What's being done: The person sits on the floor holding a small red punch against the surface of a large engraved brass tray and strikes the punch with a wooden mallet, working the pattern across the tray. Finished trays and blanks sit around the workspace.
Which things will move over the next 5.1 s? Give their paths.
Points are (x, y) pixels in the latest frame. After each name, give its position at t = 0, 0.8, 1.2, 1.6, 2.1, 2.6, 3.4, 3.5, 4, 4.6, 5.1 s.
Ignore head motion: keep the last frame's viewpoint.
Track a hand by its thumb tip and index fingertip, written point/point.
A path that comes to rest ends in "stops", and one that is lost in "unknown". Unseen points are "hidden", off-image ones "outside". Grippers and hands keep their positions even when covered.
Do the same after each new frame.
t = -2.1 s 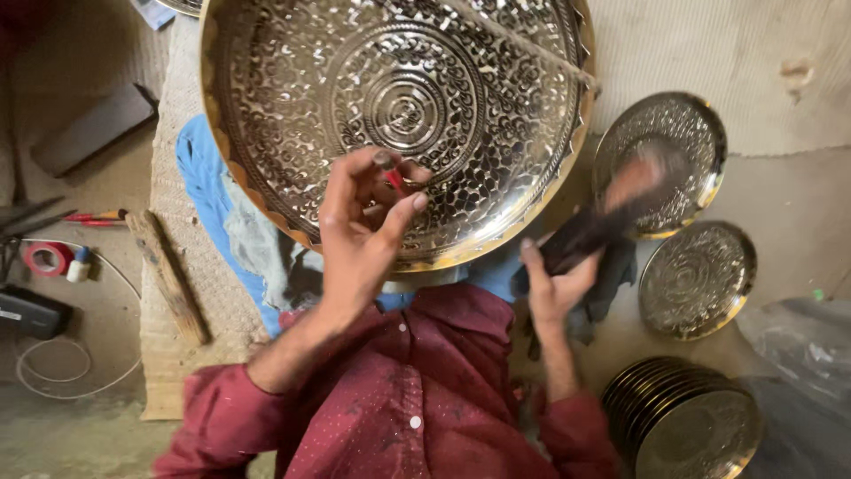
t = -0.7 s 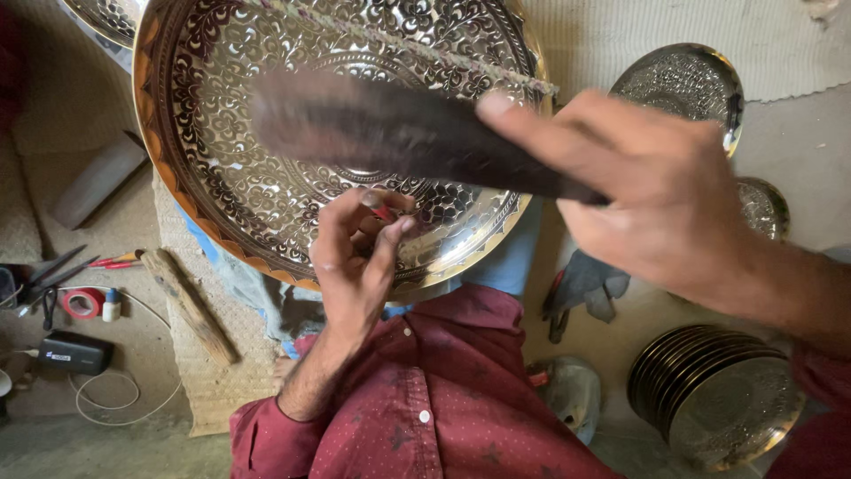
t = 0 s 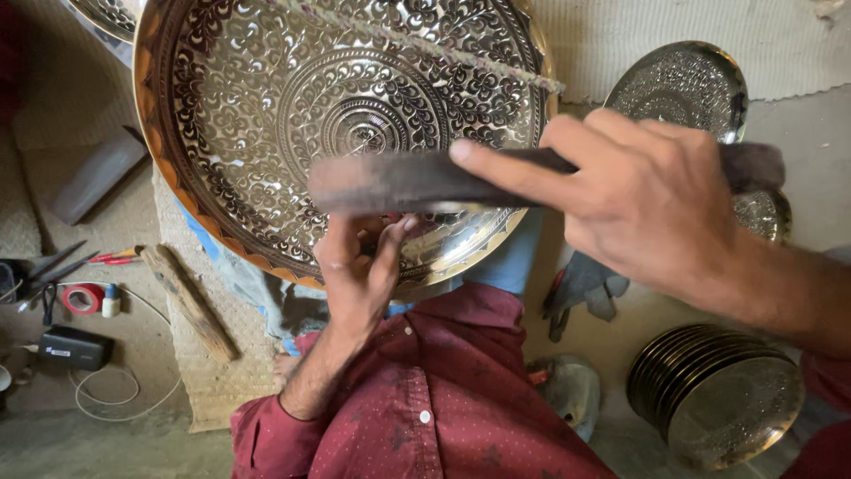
small red punch: (391, 211) (394, 215) (357, 199) (457, 249) (466, 270) (470, 260) (467, 264) (465, 265) (462, 250) (453, 243) (452, 239)
dark wooden mallet: (532, 178) (526, 178) (628, 211) (602, 252) (706, 275) (590, 249) (577, 240) (639, 230) (584, 227) (669, 195) (547, 187)
left hand: (400, 217)/(383, 203) (401, 217)/(388, 207) (375, 216)/(358, 180) (462, 279)/(473, 218) (463, 300)/(495, 243) (460, 291)/(493, 236) (460, 288)/(494, 240) (460, 292)/(492, 242) (462, 275)/(488, 230) (448, 259)/(464, 220) (449, 256)/(463, 213)
right hand: (558, 163)/(477, 139) (572, 185)/(495, 126) (523, 229)/(566, 204) (529, 290)/(564, 266) (597, 301)/(705, 265) (580, 286)/(616, 243) (596, 276)/(605, 236) (588, 282)/(612, 237) (605, 267)/(618, 217) (595, 257)/(700, 190) (585, 242)/(572, 176)

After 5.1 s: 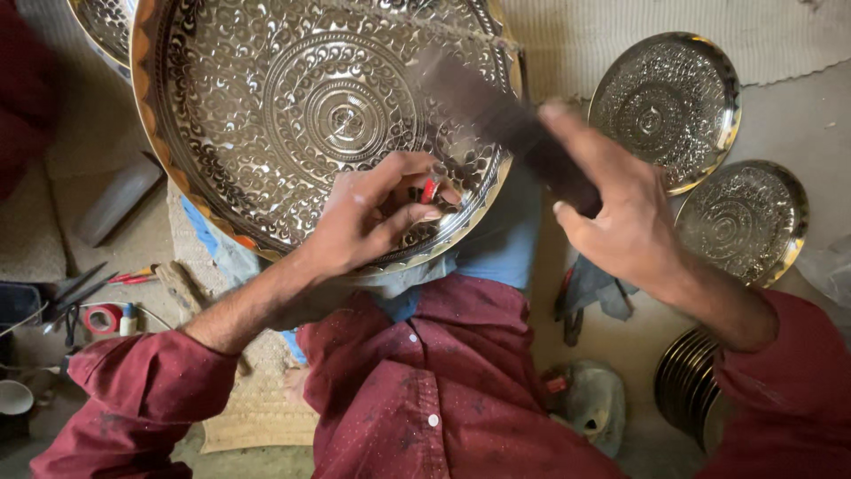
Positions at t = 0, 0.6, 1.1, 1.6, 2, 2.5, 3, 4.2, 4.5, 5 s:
small red punch: (429, 190) (428, 190) (428, 187) (422, 176) (420, 175) (425, 182) (425, 184) (423, 182) (412, 172) (421, 176)
dark wooden mallet: (521, 137) (519, 148) (525, 141) (522, 136) (512, 131) (505, 125) (506, 155) (521, 162) (503, 147) (499, 145)
left hand: (429, 209)/(438, 162) (425, 209)/(438, 162) (420, 208)/(438, 160) (419, 200)/(422, 154) (421, 198)/(413, 152) (425, 205)/(433, 160) (423, 206)/(430, 170) (421, 200)/(432, 161) (419, 190)/(420, 146) (420, 194)/(431, 161)
right hand: (567, 193)/(542, 119) (577, 192)/(543, 118) (571, 193)/(558, 102) (573, 184)/(547, 102) (573, 153)/(549, 94) (549, 175)/(526, 105) (544, 189)/(539, 105) (572, 187)/(543, 111) (577, 179)/(520, 115) (550, 171)/(557, 124)

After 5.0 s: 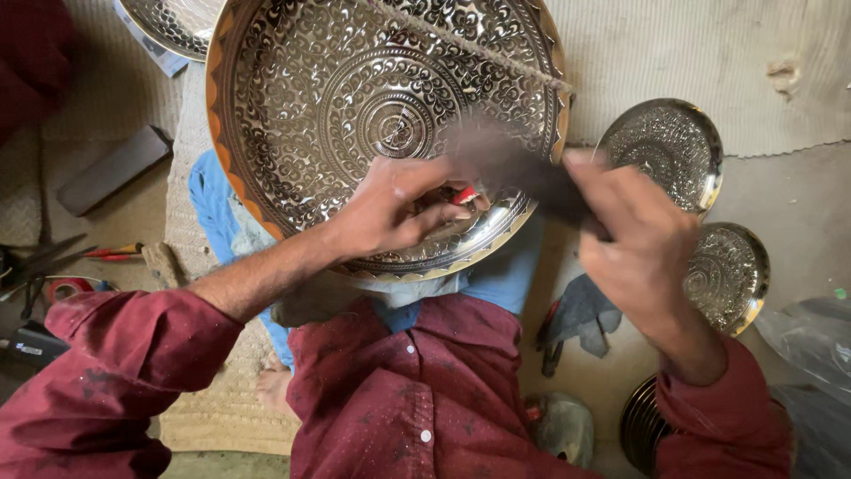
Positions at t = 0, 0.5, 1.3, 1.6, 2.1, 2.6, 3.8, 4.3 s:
dark wooden mallet: (539, 180) (582, 166) (594, 178) (564, 201) (566, 177) (570, 191) (593, 178) (571, 201)
left hand: (458, 213)/(478, 183) (462, 211)/(480, 176) (461, 214)/(477, 175) (461, 214)/(472, 184) (462, 198)/(479, 159) (459, 213)/(482, 173) stops
right hand: (582, 212)/(600, 170) (587, 226)/(604, 156) (605, 233)/(615, 170) (602, 232)/(619, 165) (598, 212)/(624, 155) (581, 240)/(610, 178) (590, 230)/(616, 176) (593, 232)/(632, 170)

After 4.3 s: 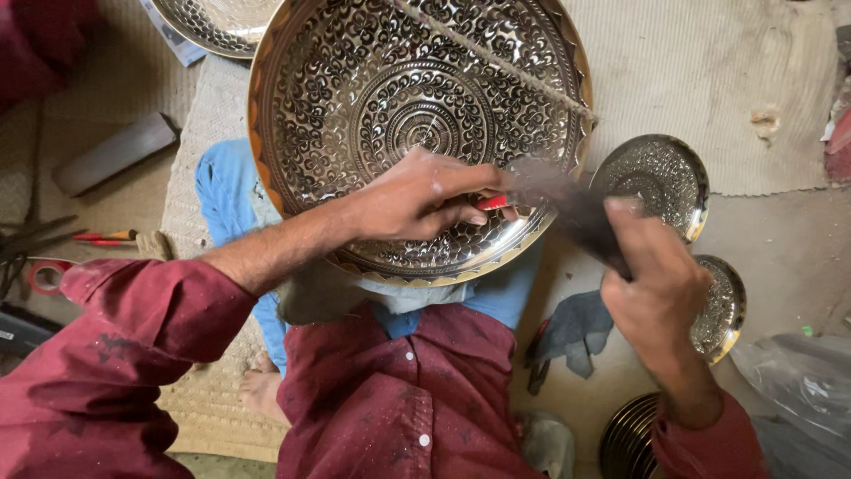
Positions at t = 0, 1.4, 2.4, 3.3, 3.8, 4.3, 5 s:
small red punch: (493, 202) (521, 230) (514, 231) (511, 232) (511, 228) (512, 211) (518, 214)
dark wooden mallet: (585, 222) (669, 292) (589, 256) (656, 245) (592, 250) (590, 241) (689, 255)
left hand: (485, 220)/(510, 181) (507, 251)/(541, 215) (497, 243)/(528, 217) (500, 251)/(533, 217) (500, 242)/(525, 216) (501, 234)/(526, 203) (512, 240)/(537, 197)
right hand: (603, 254)/(648, 197) (588, 316)/(667, 297) (617, 289)/(635, 246) (596, 291)/(647, 240) (624, 282)/(634, 238) (588, 298)/(622, 241) (596, 285)/(657, 260)

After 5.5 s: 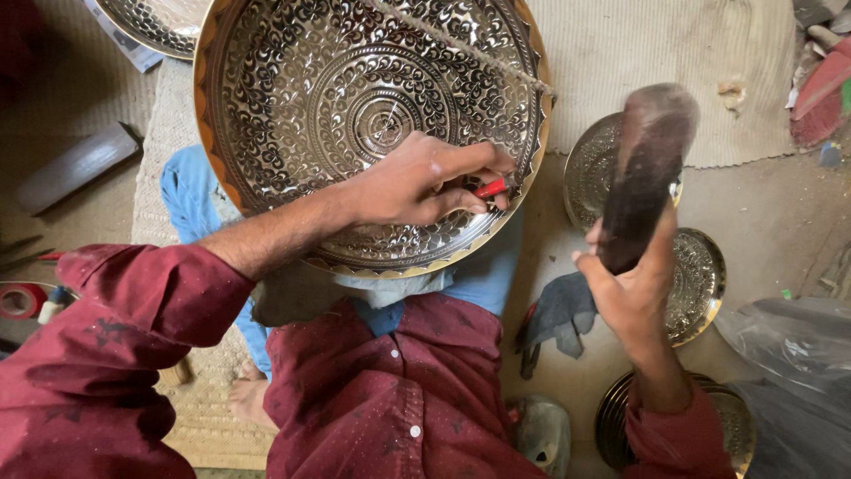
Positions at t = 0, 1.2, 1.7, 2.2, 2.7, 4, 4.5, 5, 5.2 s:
small red punch: (491, 189) (491, 187) (486, 143) (503, 203) (499, 208) (496, 207) (496, 204) (482, 157) (458, 160)
dark wooden mallet: (644, 184) (613, 199) (611, 216) (590, 276) (573, 255) (602, 236) (582, 237) (591, 217) (579, 204)
left hand: (482, 210)/(503, 169) (481, 210)/(505, 166) (480, 169)/(499, 130) (491, 227)/(537, 192) (483, 223)/(525, 200) (479, 217)/(524, 199) (480, 213)/(526, 196) (482, 177)/(504, 140) (456, 188)/(461, 137)
right hand: (578, 251)/(651, 178) (587, 250)/(641, 183) (561, 255)/(636, 205) (523, 288)/(594, 263) (569, 288)/(595, 276) (567, 277)/(615, 239) (573, 271)/(613, 240) (559, 270)/(619, 216) (568, 247)/(619, 205)

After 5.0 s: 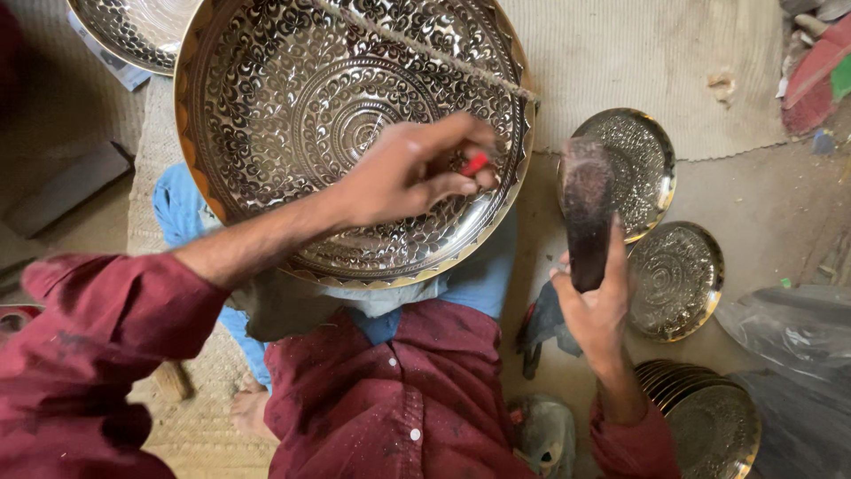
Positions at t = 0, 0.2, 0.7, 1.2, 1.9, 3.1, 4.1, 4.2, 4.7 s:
small red punch: (476, 164) (453, 168) (464, 184) (462, 186) (462, 183) (412, 113) (451, 200) (455, 214) (455, 245)
dark wooden mallet: (588, 217) (576, 205) (661, 189) (533, 190) (606, 157) (657, 245) (609, 365) (567, 323) (635, 322)
left hand: (477, 184)/(498, 146) (452, 195)/(454, 144) (455, 206)/(479, 166) (449, 207)/(476, 169) (451, 203)/(479, 156) (418, 141)/(424, 98) (449, 231)/(473, 185) (452, 246)/(481, 201) (433, 243)/(483, 240)
right hand: (559, 272)/(616, 216) (567, 248)/(616, 205) (579, 230)/(653, 181) (571, 233)/(587, 169) (562, 233)/(604, 156) (545, 271)/(582, 246) (507, 327)/(558, 310) (488, 303)/(524, 277) (543, 329)/(603, 316)

